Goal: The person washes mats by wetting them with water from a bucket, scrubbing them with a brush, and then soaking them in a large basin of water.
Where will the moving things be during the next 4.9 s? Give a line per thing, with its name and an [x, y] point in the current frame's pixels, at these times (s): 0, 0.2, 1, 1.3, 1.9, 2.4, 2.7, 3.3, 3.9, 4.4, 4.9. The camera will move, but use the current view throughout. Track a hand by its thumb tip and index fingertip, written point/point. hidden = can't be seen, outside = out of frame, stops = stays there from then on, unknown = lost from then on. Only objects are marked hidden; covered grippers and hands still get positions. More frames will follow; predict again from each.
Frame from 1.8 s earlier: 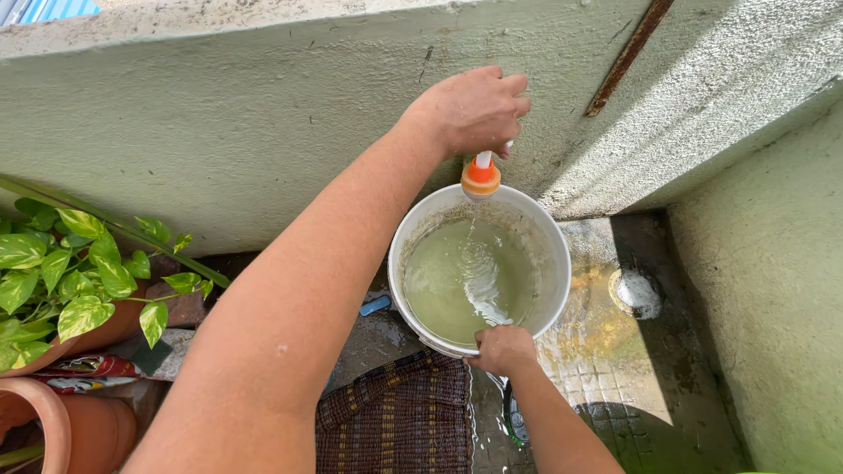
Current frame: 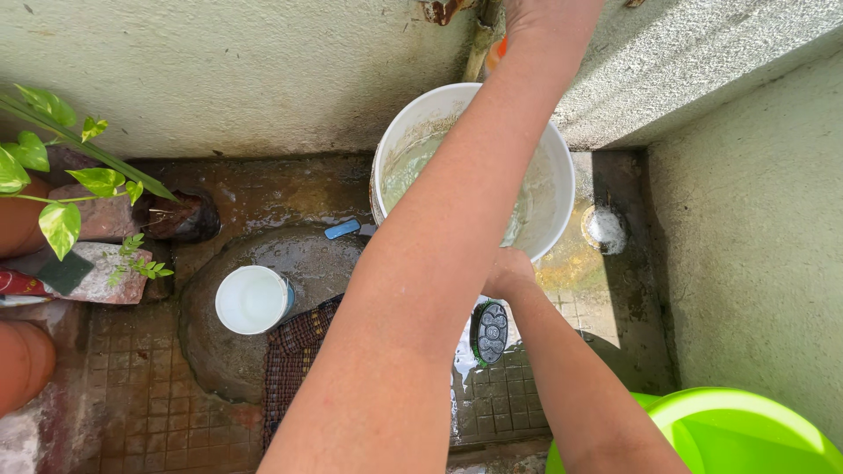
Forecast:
large white paint bucket: [472, 184] [474, 188] [464, 200] [456, 215] [462, 218] [466, 207] [469, 218] stops
small blue and white curd tub: [254, 300] [254, 300] [254, 300] [254, 300] [243, 280] [272, 379] [283, 442] outside [272, 472] [301, 458] [377, 424]
right hand: [466, 275]/[479, 261] [450, 285]/[469, 270] [454, 293]/[474, 270] [475, 264]/[506, 231] [477, 250]/[503, 209] [473, 246]/[502, 220] [417, 357]/[420, 339] [354, 422]/[346, 418] [347, 410]/[355, 404] outside/[332, 447] [404, 453]/[429, 401]

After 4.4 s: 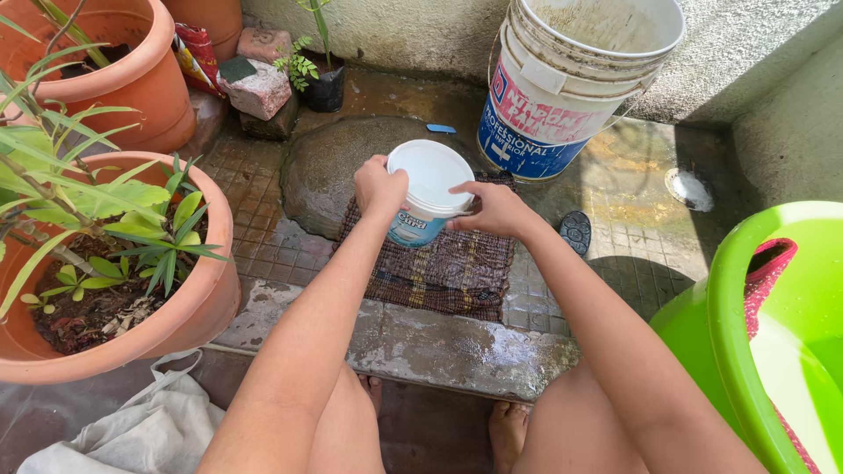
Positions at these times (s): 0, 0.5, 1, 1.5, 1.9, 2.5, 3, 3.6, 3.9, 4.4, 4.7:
small blue and white curd tub: [425, 192] [478, 226] [508, 227] [499, 179] [536, 142] [540, 126] [498, 180] [518, 218] [528, 168] outside [585, 59]
left hand: [397, 174]/[393, 161] [450, 206]/[448, 197] [426, 249]/[418, 248] [435, 250]/[439, 249] [432, 249]/[433, 248] [448, 192]/[463, 205] [464, 191]/[462, 191] [434, 268]/[415, 257] [428, 299]/[400, 273] [428, 295]/[396, 261] [404, 300]/[392, 272]
right hand: [450, 228]/[456, 180] [509, 219]/[532, 195] [499, 227]/[524, 202] [481, 196]/[517, 177] [508, 181]/[537, 164] [515, 176]/[538, 157] [516, 183]/[540, 155] [521, 246]/[533, 212] [534, 195]/[560, 172] [619, 9]/outside [602, 81]/[596, 73]

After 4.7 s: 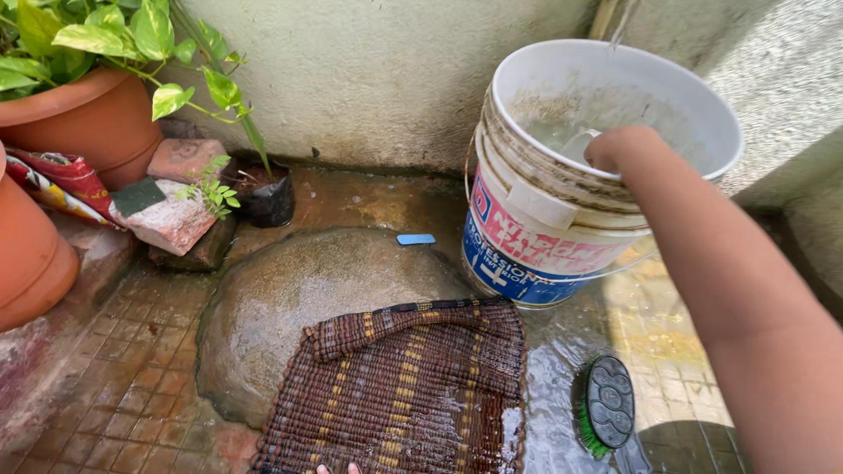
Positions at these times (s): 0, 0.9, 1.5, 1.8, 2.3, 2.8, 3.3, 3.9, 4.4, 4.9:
small blue and white curd tub: [580, 147] [573, 100] [557, 256] [542, 413] [423, 401] [389, 392] [366, 399] [380, 401] [380, 396] [375, 388]
left hand: [356, 471]/[341, 425] outside/[344, 426] outside/[354, 423] [412, 341]/[397, 336] [374, 353]/[360, 352] [347, 361]/[343, 357] [344, 374]/[327, 349] [351, 370]/[331, 347] [352, 358]/[330, 347] [350, 350]/[324, 337]
right hand: [605, 175]/[594, 163] [582, 117]/[618, 91] unknown

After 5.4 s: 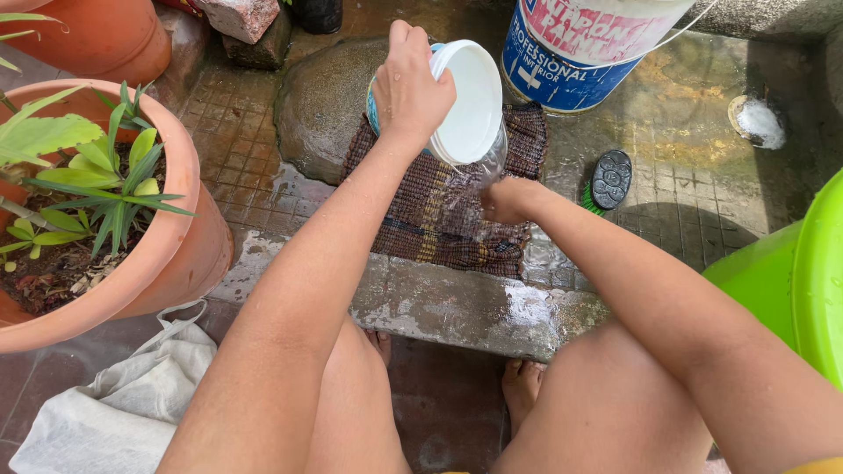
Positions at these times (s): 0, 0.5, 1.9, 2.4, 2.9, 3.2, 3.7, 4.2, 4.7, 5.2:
small blue and white curd tub: [450, 101] [455, 72] [414, 144] [432, 90] [452, 28] [519, 98] [572, 9] outside outside outside
left hand: [439, 69]/[423, 55] [443, 45]/[429, 22] [397, 71]/[390, 105] [405, 76]/[411, 81] [426, 87]/[424, 102] [392, 188]/[377, 185] [404, 182]/[389, 180] [403, 174]/[389, 168] [450, 238]/[396, 198] [405, 230]/[400, 208]
right hand: [484, 218]/[489, 209] [466, 148]/[468, 164] [419, 119]/[435, 124] unknown

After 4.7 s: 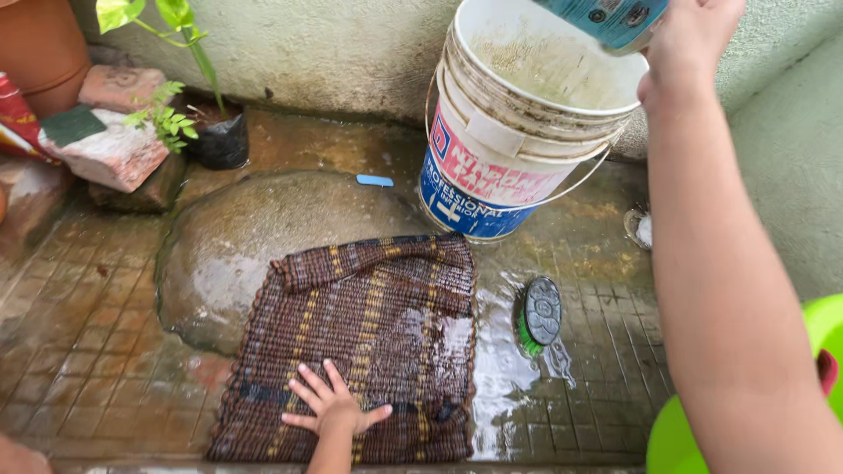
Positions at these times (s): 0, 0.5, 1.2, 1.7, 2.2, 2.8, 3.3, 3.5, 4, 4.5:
small blue and white curd tub: [609, 18] [547, 100] hidden hidden [302, 173] [283, 202] [284, 221] stops
brown striped woven mat: [358, 349] [358, 349] [358, 349] [358, 349] [358, 349] [358, 349] [358, 349] [358, 349] [358, 349] [373, 337]
left hand: [391, 414]/[324, 363] [336, 402]/[331, 370] [401, 412]/[334, 359] [397, 408]/[331, 352] [399, 411]/[331, 354] [399, 410]/[332, 356] [399, 411]/[331, 355] [396, 411]/[329, 354] [396, 409]/[330, 353] [314, 338]/[269, 326]
right hand: outside [550, 108]/[565, 115] [569, 118]/[559, 102] unknown

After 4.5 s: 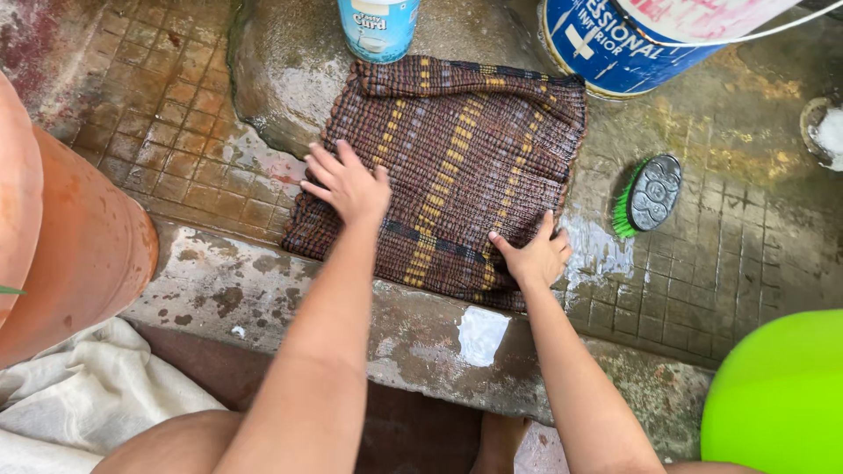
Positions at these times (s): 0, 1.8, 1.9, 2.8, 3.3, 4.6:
brown striped woven mat: [445, 178] [529, 34] [513, 48] [470, 189] stops
black scrub brush with green bristles: [649, 194] [649, 194] [649, 194] [648, 189] [420, 202] [520, 158]
right hand: [492, 236]/[554, 213] [782, 41]/[807, 10] [735, 72]/[751, 55] [625, 185]/[689, 165] [423, 242]/[410, 197] [513, 193]/[524, 158]

